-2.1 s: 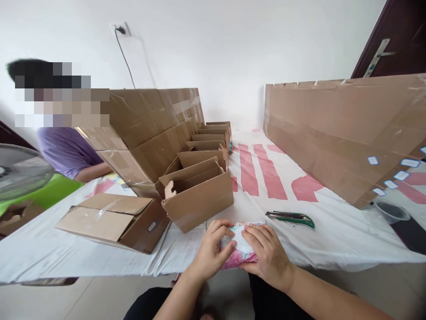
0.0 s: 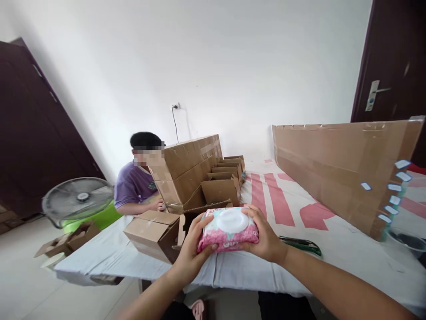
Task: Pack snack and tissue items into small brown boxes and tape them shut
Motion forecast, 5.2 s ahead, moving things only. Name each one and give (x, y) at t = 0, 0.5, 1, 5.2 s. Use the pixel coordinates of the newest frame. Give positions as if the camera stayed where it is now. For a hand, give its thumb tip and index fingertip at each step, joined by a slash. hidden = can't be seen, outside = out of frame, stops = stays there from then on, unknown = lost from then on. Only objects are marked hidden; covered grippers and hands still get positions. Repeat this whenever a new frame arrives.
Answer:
pink wet wipes pack: (228, 229) (236, 292) (258, 291) (238, 235)
left hand: (213, 240)/(212, 217) outside/(210, 282) (182, 260)/(179, 248) (228, 251)/(240, 223)
right hand: (237, 248)/(241, 211) outside/(249, 272) outside/(266, 273) (270, 278)/(268, 261)

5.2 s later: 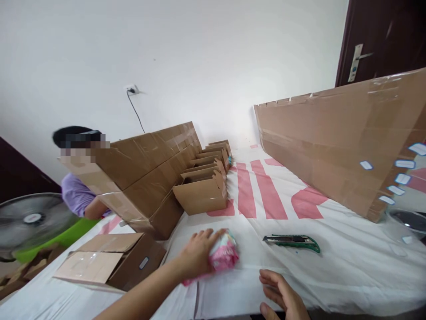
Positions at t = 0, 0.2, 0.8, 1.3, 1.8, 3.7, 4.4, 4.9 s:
pink wet wipes pack: (218, 255) (197, 221) (188, 218) stops
clear plastic cup: (406, 224) (406, 224) (406, 224) (406, 224) (412, 225) (317, 251) (379, 240) (425, 231)
small blue-edged label: hidden hidden hidden hidden hidden hidden (334, 263) (317, 264)
left hand: (212, 270)/(225, 229) (199, 227)/(207, 210) (203, 228)/(204, 210) (203, 228)/(203, 216) (202, 227)/(203, 216) (324, 284)/(329, 253) (334, 314)/(334, 270) (313, 304)/(313, 267)

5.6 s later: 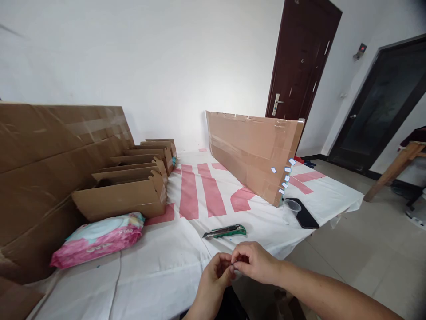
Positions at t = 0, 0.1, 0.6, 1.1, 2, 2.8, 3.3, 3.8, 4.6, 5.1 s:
small taped brown box: (17, 300) (17, 300) (17, 300) (17, 300) hidden outside outside outside outside outside
green utility knife: (225, 232) (225, 232) (225, 232) (225, 232) (225, 232) (225, 232) (212, 212) (48, 283) (157, 255) (226, 234)
left hand: (237, 264)/(234, 263) (235, 264)/(231, 264) (212, 285)/(216, 284) (201, 305)/(208, 292) outside (60, 315)/(78, 291) (29, 310)/(56, 282) (37, 307)/(47, 274) (42, 306)/(60, 272) (43, 307)/(60, 274)
right hand: (236, 267)/(232, 267) (234, 267)/(229, 267) (251, 174)/(253, 170) (239, 176)/(242, 176) outside (195, 254)/(195, 220) (214, 219)/(214, 209) (94, 265)/(58, 273) (182, 241)/(159, 251) (226, 236)/(221, 230)

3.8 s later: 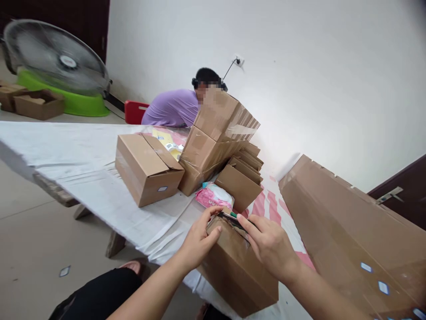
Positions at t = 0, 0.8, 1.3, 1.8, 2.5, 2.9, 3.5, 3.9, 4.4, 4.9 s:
small taped brown box: (238, 269) (241, 264) (243, 264) (242, 264) (242, 263) (244, 265) (240, 266) (241, 268) (247, 263) (249, 261)
green utility knife: (234, 220) (279, 264) (289, 291) (300, 313) stops
piece of clear tape: hidden hidden hidden hidden hidden (255, 248) (252, 251) (252, 263) (306, 283) outside
left hand: (220, 226)/(223, 209) (220, 227)/(227, 213) (221, 228)/(226, 214) (221, 228)/(226, 214) (221, 229)/(227, 214) (224, 229)/(228, 219) (225, 230)/(228, 222) (226, 230)/(231, 224) stops
right hand: (250, 231)/(237, 218) (308, 277)/(285, 264) (290, 293)/(286, 280) (261, 250)/(255, 245) (274, 217)/(272, 219) (267, 243)/(263, 239) (260, 252)/(256, 255) (260, 266)/(263, 274) (313, 291)/(317, 286) outside

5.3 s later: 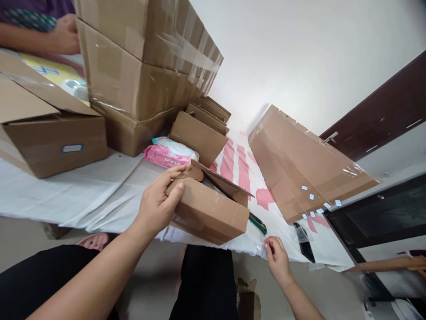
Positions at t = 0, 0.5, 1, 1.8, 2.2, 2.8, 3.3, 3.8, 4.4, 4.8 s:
small taped brown box: (211, 205) (204, 209) (220, 230) (225, 225) (227, 228) (230, 232) (213, 211) (181, 177) (160, 156) (160, 156)
Super Meal snack packets: hidden hidden (220, 220) hidden hidden hidden (292, 175) (264, 200) (216, 192) (192, 163)
left hand: (183, 183)/(187, 173) (171, 175)/(187, 176) (193, 229)/(199, 232) (192, 239)/(203, 187) unknown
right hand: (266, 243)/(264, 244) (258, 265)/(256, 252) (276, 231)/(274, 224) unknown

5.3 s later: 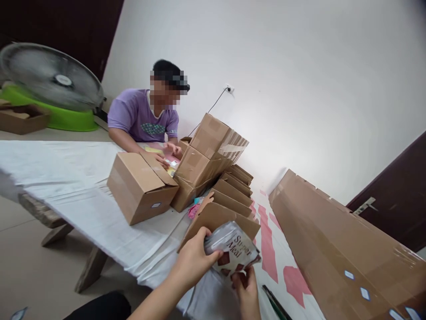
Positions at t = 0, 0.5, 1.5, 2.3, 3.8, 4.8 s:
small taped brown box: (142, 187) (142, 187) (142, 187) (142, 187) (216, 258) (227, 266)
green utility knife: (276, 304) (276, 304) (276, 304) hidden hidden (270, 228)
Super Meal snack packets: (233, 249) (210, 252) (216, 232) (223, 214) stops
left hand: (215, 251)/(210, 240) (189, 249)/(189, 231) (195, 228)/(190, 215) (199, 239)/(198, 229) (189, 229)/(193, 223) (207, 235)/(213, 233)
right hand: (235, 272)/(239, 263) (216, 274)/(224, 257) (201, 254)/(194, 241) (217, 229)/(210, 221) (240, 286)/(237, 248) (271, 240)/(264, 228)

